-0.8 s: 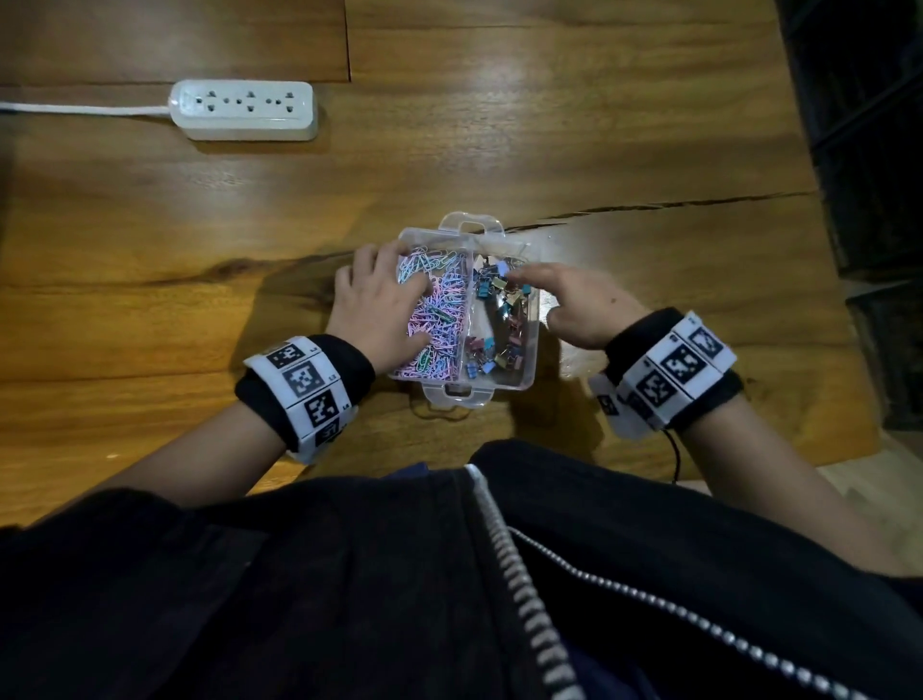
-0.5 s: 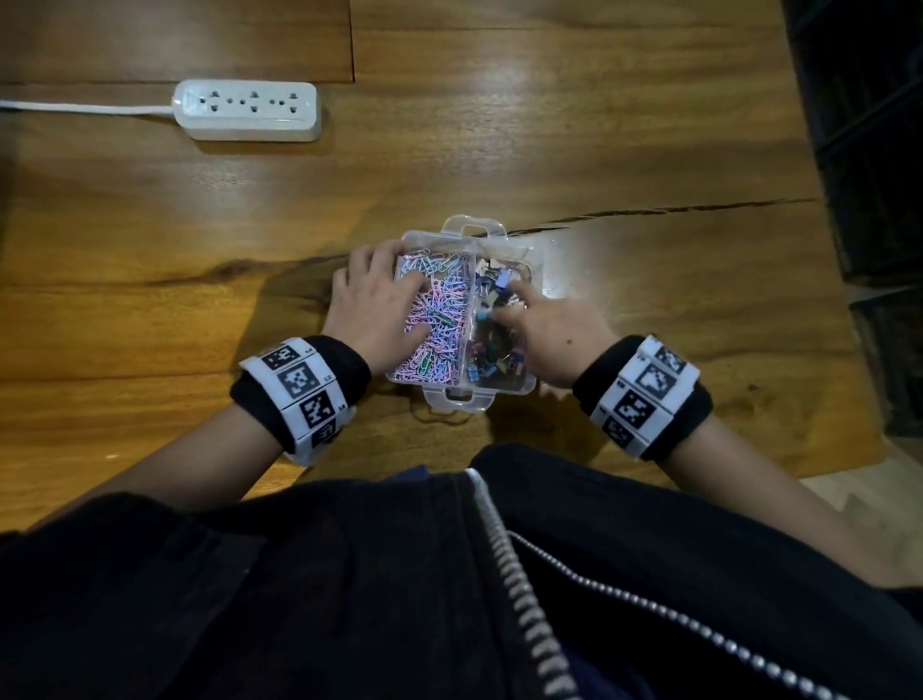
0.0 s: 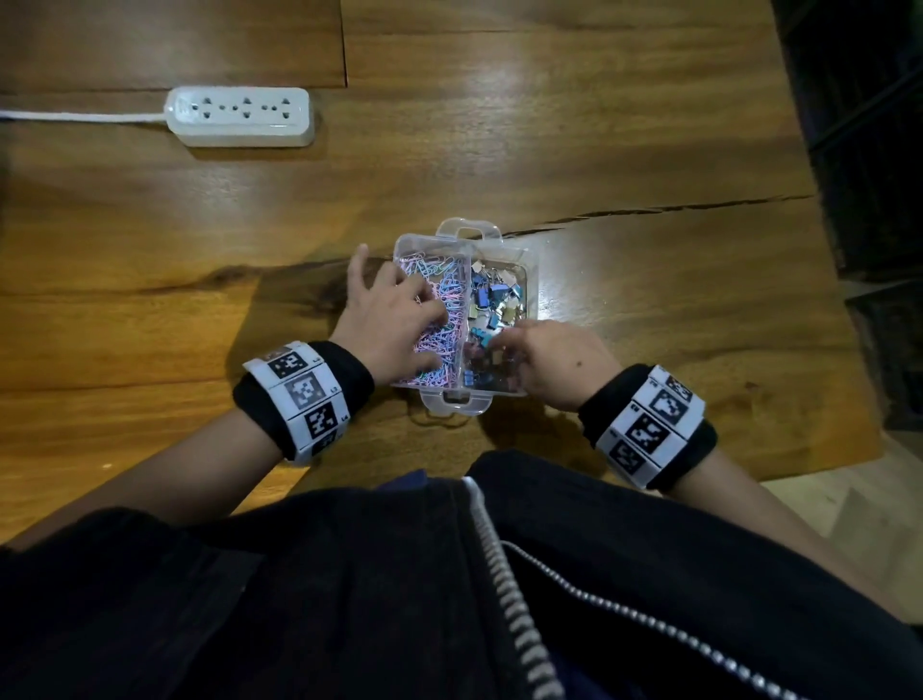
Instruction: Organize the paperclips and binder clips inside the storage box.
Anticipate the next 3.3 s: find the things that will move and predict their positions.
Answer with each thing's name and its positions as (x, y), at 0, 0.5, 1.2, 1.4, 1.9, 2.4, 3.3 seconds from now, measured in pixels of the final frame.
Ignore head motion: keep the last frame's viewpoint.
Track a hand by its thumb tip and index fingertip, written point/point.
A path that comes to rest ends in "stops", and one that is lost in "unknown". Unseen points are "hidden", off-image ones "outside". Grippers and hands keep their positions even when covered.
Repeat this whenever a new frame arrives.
left hand: (448, 357)/(443, 320) (452, 314)/(448, 280) (439, 304)/(454, 275) (445, 292)/(446, 281) (428, 382)/(432, 353) (424, 409)/(418, 370) (449, 337)/(453, 284)
right hand: (509, 361)/(482, 336) (503, 340)/(473, 303) (511, 338)/(482, 309) (511, 338)/(482, 309) (438, 363)/(440, 353) (449, 372)/(448, 377) (450, 407)/(454, 379)

